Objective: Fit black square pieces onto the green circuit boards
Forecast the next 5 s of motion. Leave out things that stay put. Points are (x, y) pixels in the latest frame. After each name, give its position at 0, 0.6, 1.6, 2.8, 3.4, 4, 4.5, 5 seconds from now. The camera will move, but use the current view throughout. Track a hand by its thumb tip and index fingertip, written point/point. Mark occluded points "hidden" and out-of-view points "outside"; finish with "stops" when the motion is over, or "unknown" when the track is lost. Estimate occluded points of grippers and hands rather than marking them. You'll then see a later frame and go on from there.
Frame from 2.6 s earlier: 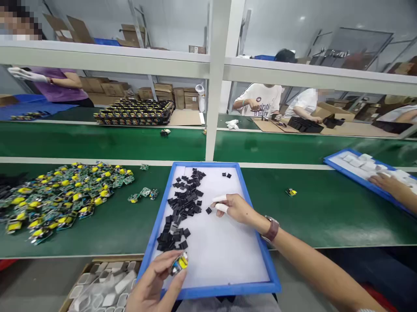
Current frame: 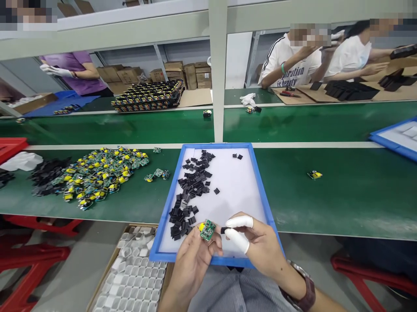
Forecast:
green circuit board with yellow transformer: (207, 230) (213, 232) (218, 236) (222, 236) (223, 239) (225, 238) (227, 242) (228, 244)
black square piece: (223, 231) (223, 232) (223, 233) (226, 235) (226, 237) (228, 236) (229, 238) hidden
left hand: (201, 228)/(212, 228) (210, 237)/(213, 220) (219, 248)/(216, 224) (223, 247)/(221, 232) (223, 249)/(223, 233) (223, 248)/(226, 232) (224, 251)/(227, 236) (225, 251)/(226, 232)
right hand: (229, 232)/(227, 229) (228, 235)/(227, 231) (229, 238)/(225, 233) (232, 238)/(224, 236) (233, 242)/(232, 247) (233, 239)/(229, 239) (232, 241)/(230, 241) (233, 241)/(231, 237)

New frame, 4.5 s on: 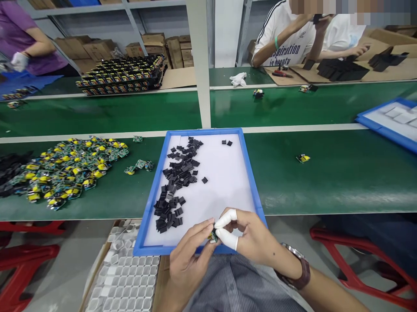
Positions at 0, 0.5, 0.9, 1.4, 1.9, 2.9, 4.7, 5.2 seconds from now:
green circuit board with yellow transformer: (214, 235) (216, 236) (235, 242) (239, 246) (221, 239) (219, 240) hidden (301, 157)
green circuit board with yellow transformer: (130, 171) (130, 171) (130, 171) (130, 171) (130, 171) (130, 171) (130, 171) (121, 175)
black square piece: (215, 231) hidden hidden hidden (211, 244) (218, 239) hidden hidden
left hand: (212, 242)/(213, 229) (212, 243)/(212, 226) (216, 252)/(222, 238) (214, 258)/(216, 248) (212, 252)/(207, 240) (216, 250)/(217, 235) (127, 196)/(121, 187) (126, 174)/(123, 167)
right hand: (218, 233)/(216, 234) (219, 234)/(218, 230) (227, 240)/(221, 233) (224, 253)/(221, 246) (220, 252)/(211, 248) (223, 246)/(214, 240) (292, 167)/(292, 166) (234, 169)/(229, 166)

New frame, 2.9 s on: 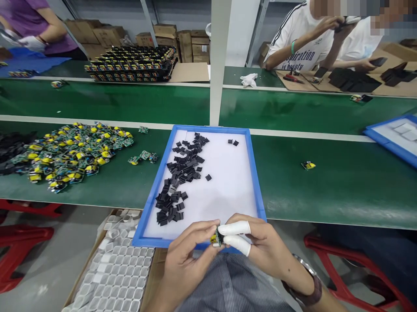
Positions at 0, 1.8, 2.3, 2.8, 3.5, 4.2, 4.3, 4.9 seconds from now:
green circuit board with yellow transformer: (217, 237) hidden (308, 163) stops
green circuit board with yellow transformer: (134, 160) (134, 160) (125, 164) hidden hidden (203, 223) (201, 222) (204, 219)
black square piece: (208, 178) (208, 178) (208, 178) (202, 185) (206, 228) (222, 220) (228, 221) (216, 222)
left hand: (217, 247)/(220, 232) (130, 185)/(125, 175) (131, 163)/(128, 156) unknown
right hand: (226, 244)/(218, 237) (296, 173)/(296, 172) (240, 169)/(234, 165) (206, 189)/(196, 184) (208, 239)/(204, 234) (228, 220)/(226, 220) (233, 220)/(232, 222) (225, 224)/(221, 221)

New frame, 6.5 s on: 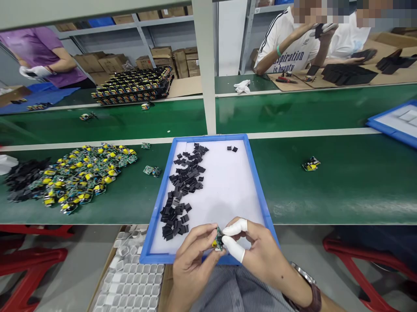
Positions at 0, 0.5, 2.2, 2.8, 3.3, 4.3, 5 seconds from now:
green circuit board with yellow transformer: (218, 240) (219, 241) (304, 174) (310, 168) stops
green circuit board with yellow transformer: (156, 172) (156, 172) (156, 172) (155, 176) (158, 218) (215, 238) (216, 235)
black square piece: hidden hidden hidden hidden (198, 180) (224, 242) (223, 237)
left hand: (219, 250)/(219, 235) (219, 253)/(219, 236) (143, 227)/(141, 219) (155, 177)/(155, 174) (150, 224)/(147, 211) (214, 254)/(210, 229) (217, 248)/(212, 231)
right hand: (226, 241)/(224, 239) (226, 240)/(223, 244) (296, 173)/(302, 164) (221, 184)/(219, 182) (204, 180)/(201, 183) (234, 245)/(225, 243) (230, 243)/(221, 240)

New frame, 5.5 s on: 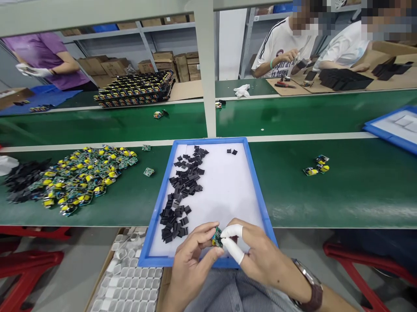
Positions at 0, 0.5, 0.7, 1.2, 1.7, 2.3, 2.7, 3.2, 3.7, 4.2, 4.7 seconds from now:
green circuit board with yellow transformer: (217, 237) (222, 237) (221, 238) (222, 235) (222, 237) (221, 236) (223, 237) (221, 249) (219, 264) (218, 271) (215, 263)
black square piece: (222, 237) (224, 238) (222, 237) hidden hidden hidden hidden (228, 244) hidden hidden hidden
left hand: (218, 250)/(217, 234) (220, 249)/(221, 240) (220, 251)/(217, 232) (218, 249)/(219, 234) (220, 251)/(220, 235) (219, 248)/(221, 232) (219, 248)/(223, 232) (224, 254)/(225, 237) (225, 263)/(228, 246) (224, 267)/(231, 253) (220, 265)/(225, 249)
right hand: (232, 245)/(223, 246) (231, 242)/(228, 248) (227, 241)/(223, 244) (227, 242)/(224, 249) (228, 242)/(226, 248) (228, 240)/(226, 244) (230, 241)/(229, 247) (230, 246)/(227, 243) (233, 253)/(230, 248) (231, 258)/(230, 254) (235, 260)/(228, 244)

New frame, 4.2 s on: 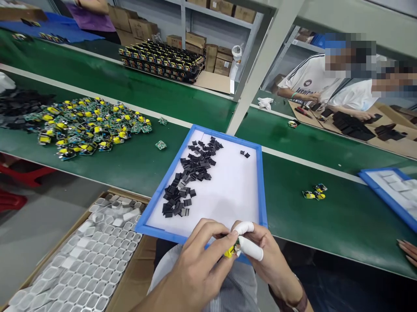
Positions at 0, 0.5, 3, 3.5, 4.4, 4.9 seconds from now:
green circuit board with yellow transformer: (161, 145) (161, 145) (161, 145) (146, 159) (185, 218) (189, 225)
left hand: (228, 249)/(244, 237) (223, 247)/(236, 233) (151, 163)/(150, 153) (146, 164)/(144, 154) (190, 228)/(184, 210) (206, 232)/(195, 218)
right hand: (237, 244)/(234, 241) (237, 247)/(231, 232) (282, 183)/(283, 171) (206, 182)/(201, 179) (237, 208)/(224, 207) (232, 227)/(230, 221)

